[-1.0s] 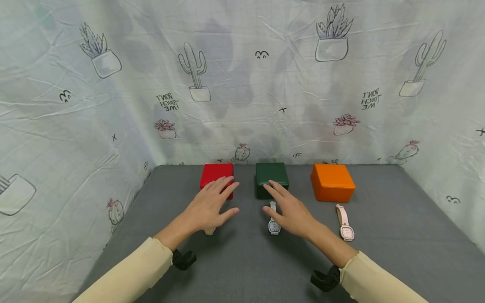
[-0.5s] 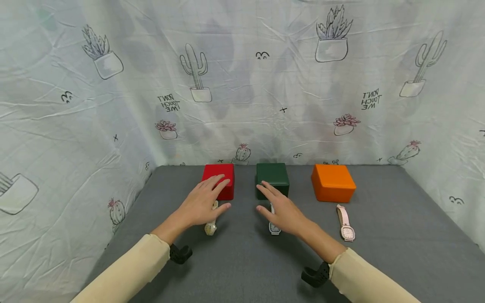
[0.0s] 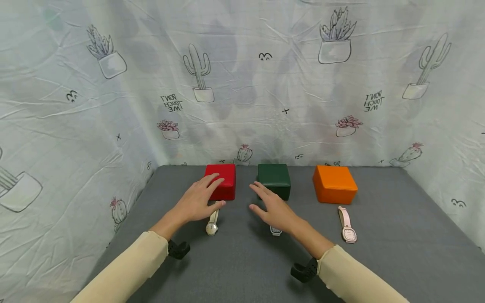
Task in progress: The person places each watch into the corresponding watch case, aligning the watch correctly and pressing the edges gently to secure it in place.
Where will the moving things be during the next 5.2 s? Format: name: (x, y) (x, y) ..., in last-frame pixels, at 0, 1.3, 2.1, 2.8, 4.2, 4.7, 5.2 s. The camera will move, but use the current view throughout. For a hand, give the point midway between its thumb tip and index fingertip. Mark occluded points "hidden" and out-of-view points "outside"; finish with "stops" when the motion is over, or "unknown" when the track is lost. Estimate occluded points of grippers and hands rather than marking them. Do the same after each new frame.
left hand: (221, 192) (214, 184) (215, 181) (215, 180) (213, 178) (210, 171) (209, 160)
right hand: (247, 197) (228, 188) (223, 184) (222, 183) (227, 178) (226, 182) (226, 189)

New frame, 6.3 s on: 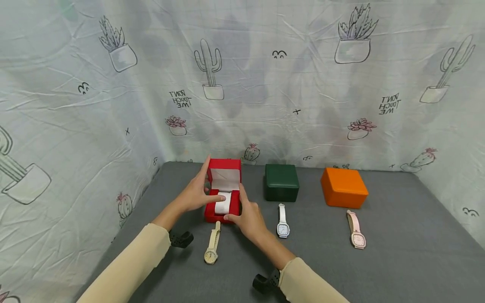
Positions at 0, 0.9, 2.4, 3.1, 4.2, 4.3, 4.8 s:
left hand: (215, 177) (209, 179) (220, 204) (226, 202) (221, 202) (221, 202) (217, 205)
right hand: (230, 200) (229, 202) (229, 205) (247, 197) (230, 205) stops

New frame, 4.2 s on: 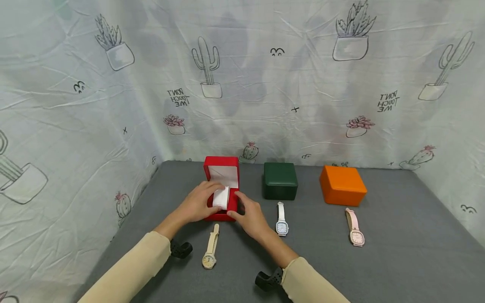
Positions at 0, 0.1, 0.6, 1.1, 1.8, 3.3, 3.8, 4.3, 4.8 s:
cream wristwatch: (211, 251) (211, 251) (211, 251) (211, 251) (210, 253) (242, 204) (248, 194) (252, 193) (254, 191)
white watch cushion: (221, 199) (220, 198) (216, 200) (206, 207) (204, 209) (226, 198) (238, 191) (243, 193) (245, 193)
left hand: (220, 200) (220, 200) (216, 203) (204, 208) (200, 209) (223, 197) (235, 191) (239, 194) (241, 194)
right hand: (229, 203) (228, 203) (228, 203) (211, 236) (202, 252) (239, 201) (250, 183) (253, 180) (256, 180)

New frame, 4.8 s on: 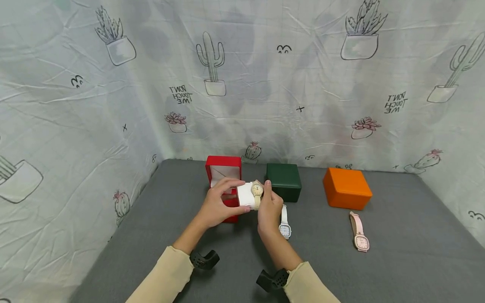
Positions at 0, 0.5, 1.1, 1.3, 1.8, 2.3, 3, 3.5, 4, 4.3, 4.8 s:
cream wristwatch: (257, 193) (253, 187) (243, 184) (242, 185) (242, 185) (240, 189) (240, 190) (241, 188) (241, 189) (240, 190) (223, 193)
white watch cushion: (248, 194) (245, 190) (235, 184) (235, 185) (236, 185) (236, 190) (236, 191) (239, 190) (243, 191) (241, 191) (224, 195)
left hand: (244, 196) (240, 191) (232, 184) (231, 185) (231, 186) (232, 191) (232, 192) (232, 190) (235, 192) (234, 193) (219, 193)
right hand: (259, 181) (254, 180) (243, 182) (243, 181) (242, 183) (243, 179) (238, 190) (241, 188) (239, 191) (238, 190) (231, 197)

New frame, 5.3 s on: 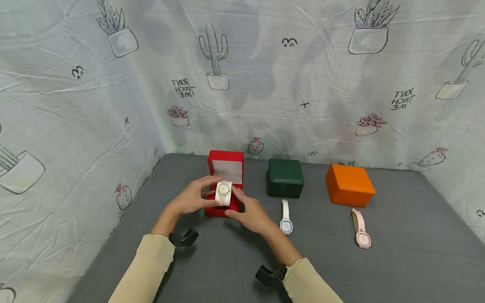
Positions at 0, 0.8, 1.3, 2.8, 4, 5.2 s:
red watch box: (226, 183) (226, 182) (226, 184) (233, 197) (232, 191) (232, 203)
left hand: (219, 193) (220, 192) (221, 195) (216, 162) (215, 170) (216, 194)
right hand: (226, 199) (227, 198) (233, 196) (235, 210) (235, 203) (238, 197)

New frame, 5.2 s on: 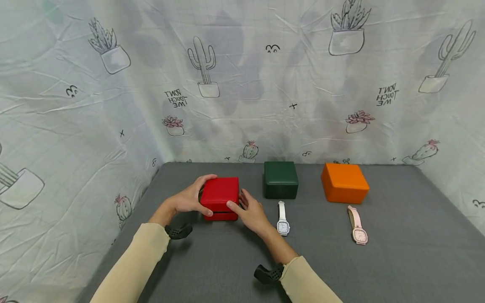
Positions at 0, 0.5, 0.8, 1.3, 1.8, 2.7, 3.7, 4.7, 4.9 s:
left hand: (212, 194) (212, 197) (211, 195) (229, 180) (260, 178) (273, 184) (279, 176) (275, 149) (276, 149)
right hand: (233, 196) (230, 196) (231, 197) (250, 178) (281, 174) (289, 180) (289, 182) stops

